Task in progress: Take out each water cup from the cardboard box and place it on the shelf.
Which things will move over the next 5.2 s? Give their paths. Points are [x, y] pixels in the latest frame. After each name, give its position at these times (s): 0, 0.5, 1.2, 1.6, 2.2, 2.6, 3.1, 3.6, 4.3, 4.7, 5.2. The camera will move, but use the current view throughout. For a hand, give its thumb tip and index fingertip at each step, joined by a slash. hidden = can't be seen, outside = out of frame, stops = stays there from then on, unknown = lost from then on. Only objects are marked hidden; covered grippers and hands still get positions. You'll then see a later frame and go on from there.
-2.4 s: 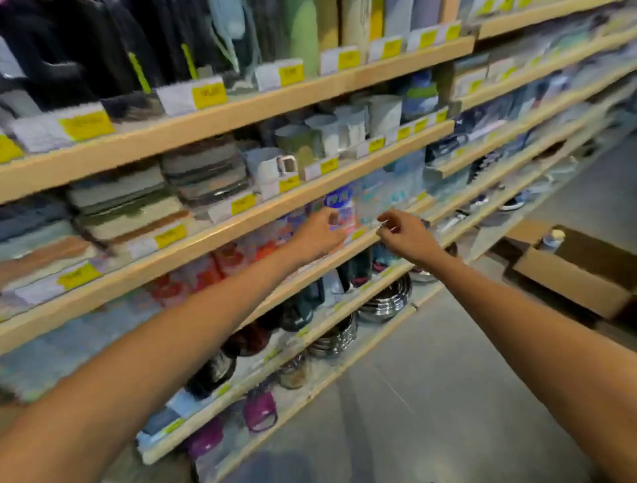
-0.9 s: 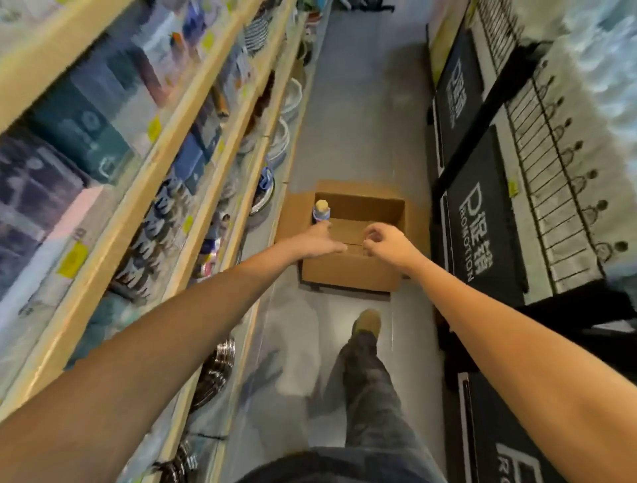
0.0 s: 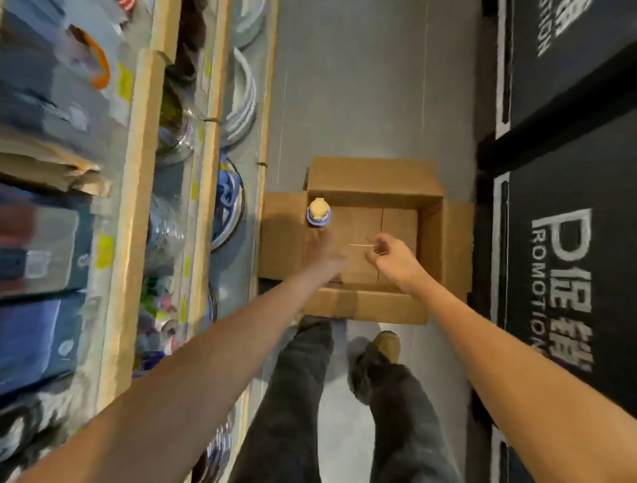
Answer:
cream bottle with tan lid and lavender handle: [318, 213] [323, 210] [335, 269] [340, 289] outside outside outside outside hidden hidden hidden
left hand: [345, 255]/[329, 229] [325, 216]/[318, 197] [336, 263]/[325, 253] [319, 275]/[317, 276] outside outside unknown
right hand: [369, 254]/[369, 243] [346, 247]/[342, 238] [340, 286]/[351, 253] [352, 316]/[344, 281] outside outside outside unknown

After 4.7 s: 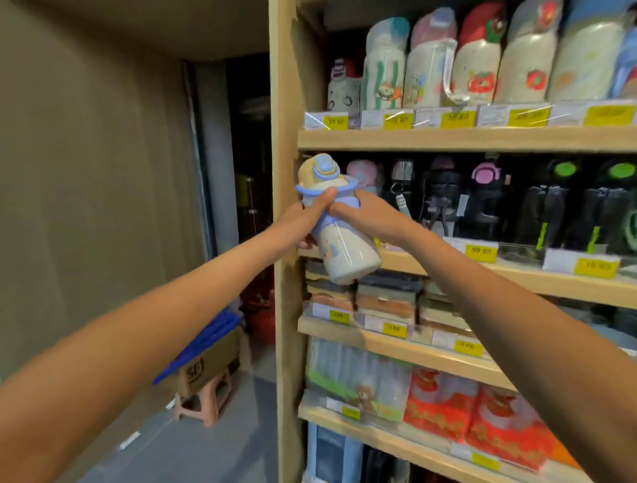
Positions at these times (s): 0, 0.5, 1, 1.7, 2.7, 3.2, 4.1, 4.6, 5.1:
cream bottle with tan lid and lavender handle: [336, 219] [336, 62] [328, 24] [345, 81] [335, 81] stops
green-striped bottle with teal button: [384, 65] [384, 65] [384, 65] [373, 75] [367, 76] [368, 75] [370, 64] stops
white bottle with pink lid and white strap: [431, 60] [431, 60] [431, 60] [431, 60] [431, 60] [431, 60] [431, 60] [426, 78] [427, 78]
cream strawberry bottle with red lid: [478, 56] [478, 56] [478, 56] [478, 56] [478, 56] [478, 56] [478, 56] [474, 67] [477, 69]
left hand: [335, 188]/[333, 204] [335, 43]/[329, 46] [343, 55]/[325, 29] [350, 75]/[329, 74] [339, 79]/[319, 80] [338, 78]/[319, 81] [334, 93]/[305, 73] [447, 38]/[427, 8] [454, 37]/[437, 7]
right hand: [327, 209]/[323, 211] [319, 57]/[332, 36] [317, 64]/[330, 16] [367, 98]/[393, 62] [359, 96]/[388, 69] [361, 94]/[388, 76] [382, 78]/[389, 66] [472, 27]/outside [463, 36]/outside

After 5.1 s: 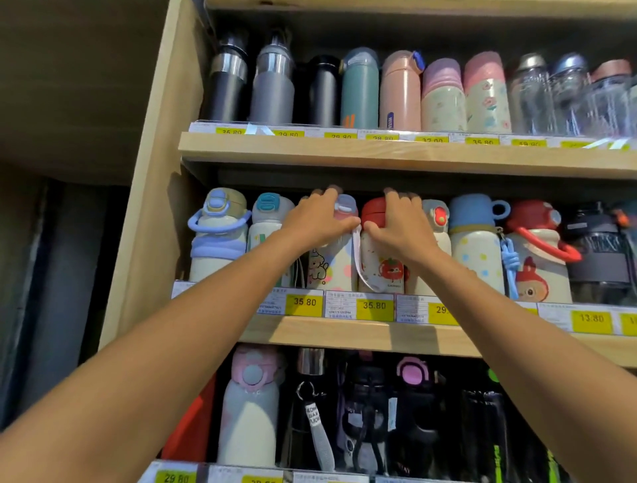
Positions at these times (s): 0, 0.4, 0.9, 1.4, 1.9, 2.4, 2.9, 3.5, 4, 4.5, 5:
cream bottle with gray lid and red button: [436, 239] [436, 239] [436, 239] [436, 239] [436, 239] [432, 247] [427, 254] [426, 251] stops
dotted bottle with blue lid and cord: [478, 246] [478, 246] [478, 246] [478, 246] [478, 246] [478, 246] [471, 248] [464, 248] [462, 247] [466, 247] [473, 235]
left hand: [358, 219]/[337, 189] [347, 221]/[335, 201] [346, 220]/[332, 198] [340, 221]/[330, 203] [338, 218]/[329, 201] [346, 196]/[347, 177] [450, 224]/[426, 188] [447, 224]/[423, 205] [447, 221]/[424, 195] [457, 208]/[445, 189] [569, 217]/[541, 186]
right hand: [366, 219]/[386, 188] [359, 224]/[386, 188] [363, 230]/[393, 202] [354, 227]/[389, 205] [353, 229]/[393, 204] [390, 213]/[407, 189] [492, 215]/[510, 200] [456, 221]/[486, 190] [452, 234]/[481, 208] [475, 229]/[488, 207] [605, 228]/[612, 202]

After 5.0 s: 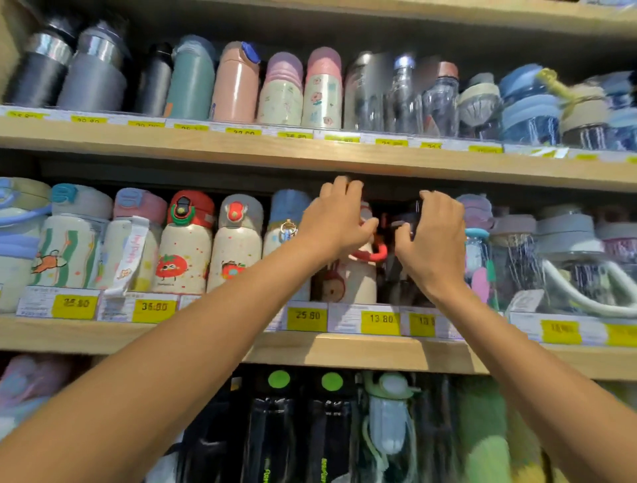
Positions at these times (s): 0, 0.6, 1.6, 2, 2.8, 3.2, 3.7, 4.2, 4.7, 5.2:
dark SPORT bottle with gray sleeve: [403, 259] [401, 256] [397, 256] [399, 257] [391, 253] stops
clear bottle with pink and teal lid: [478, 252] [478, 252] [478, 252] [478, 252] [475, 248] [471, 250] [468, 250] [465, 251] stops
left hand: [375, 215]/[358, 184] [370, 232]/[353, 198] [364, 229]/[346, 201] [368, 230]/[343, 194] [497, 230]/[458, 184] [491, 252]/[458, 208] [494, 259]/[459, 218] [489, 258]/[459, 220] stops
right hand: [408, 226]/[422, 200] [390, 220]/[412, 199] [386, 239]/[418, 213] [388, 242]/[419, 218] [511, 250]/[547, 215] [497, 263]/[545, 213] [498, 264]/[539, 220] [509, 265]/[540, 223] [502, 266]/[537, 225] [508, 267]/[538, 227]

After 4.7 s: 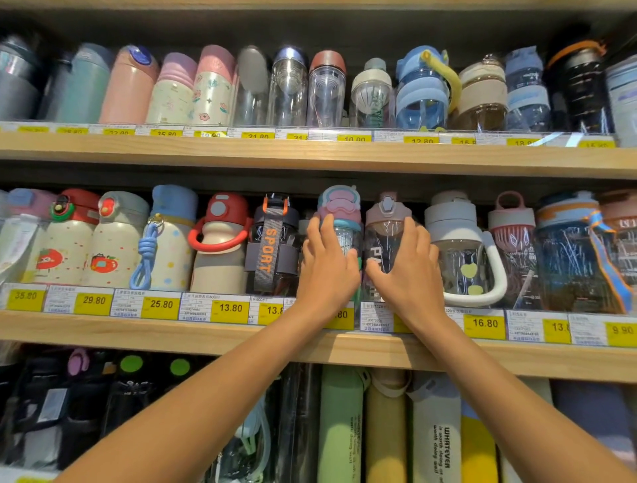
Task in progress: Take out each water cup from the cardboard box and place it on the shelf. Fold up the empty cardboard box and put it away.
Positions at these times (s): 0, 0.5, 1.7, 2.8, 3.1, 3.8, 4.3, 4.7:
clear bottle with dusty pink lid: [387, 248] [387, 249] [398, 292] hidden hidden hidden hidden hidden
left hand: [352, 248]/[327, 213] [352, 248]/[327, 213] outside unknown
right hand: [370, 258]/[409, 214] [374, 258]/[409, 216] outside unknown

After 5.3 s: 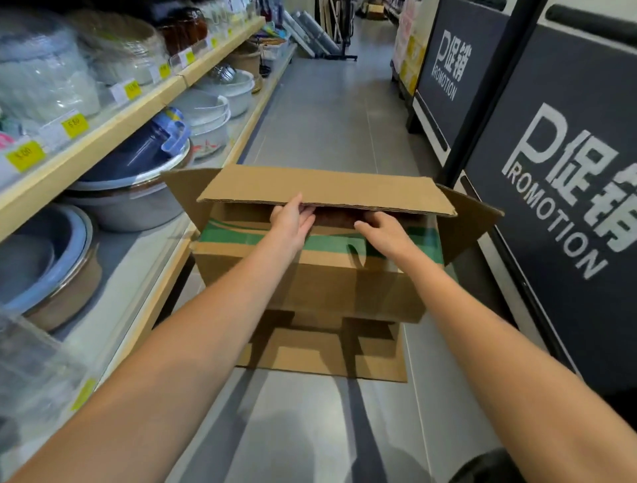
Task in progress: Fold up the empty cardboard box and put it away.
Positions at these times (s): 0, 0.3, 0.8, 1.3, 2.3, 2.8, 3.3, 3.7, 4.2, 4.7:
cardboard box: [323, 264] [324, 248] [325, 244] [326, 240] [353, 224] [352, 226] [359, 228] [353, 227] [358, 231] [361, 229]
left hand: [302, 195]/[301, 199] [302, 220]/[305, 221] [312, 264]/[299, 282] [307, 269]/[284, 277] [322, 185]/[334, 192] [368, 252]/[362, 250] [431, 261]/[421, 267] [429, 293]/[413, 278] [437, 307]/[438, 292] [337, 223]/[315, 212]
right hand: [356, 219]/[367, 215] [364, 240]/[372, 219] [367, 246]/[366, 215] [354, 242]/[368, 208] [402, 224]/[402, 217] [422, 208]/[422, 214] [428, 209]/[447, 211] [399, 235]/[418, 224] [418, 215]/[426, 215] [431, 208]/[442, 217]

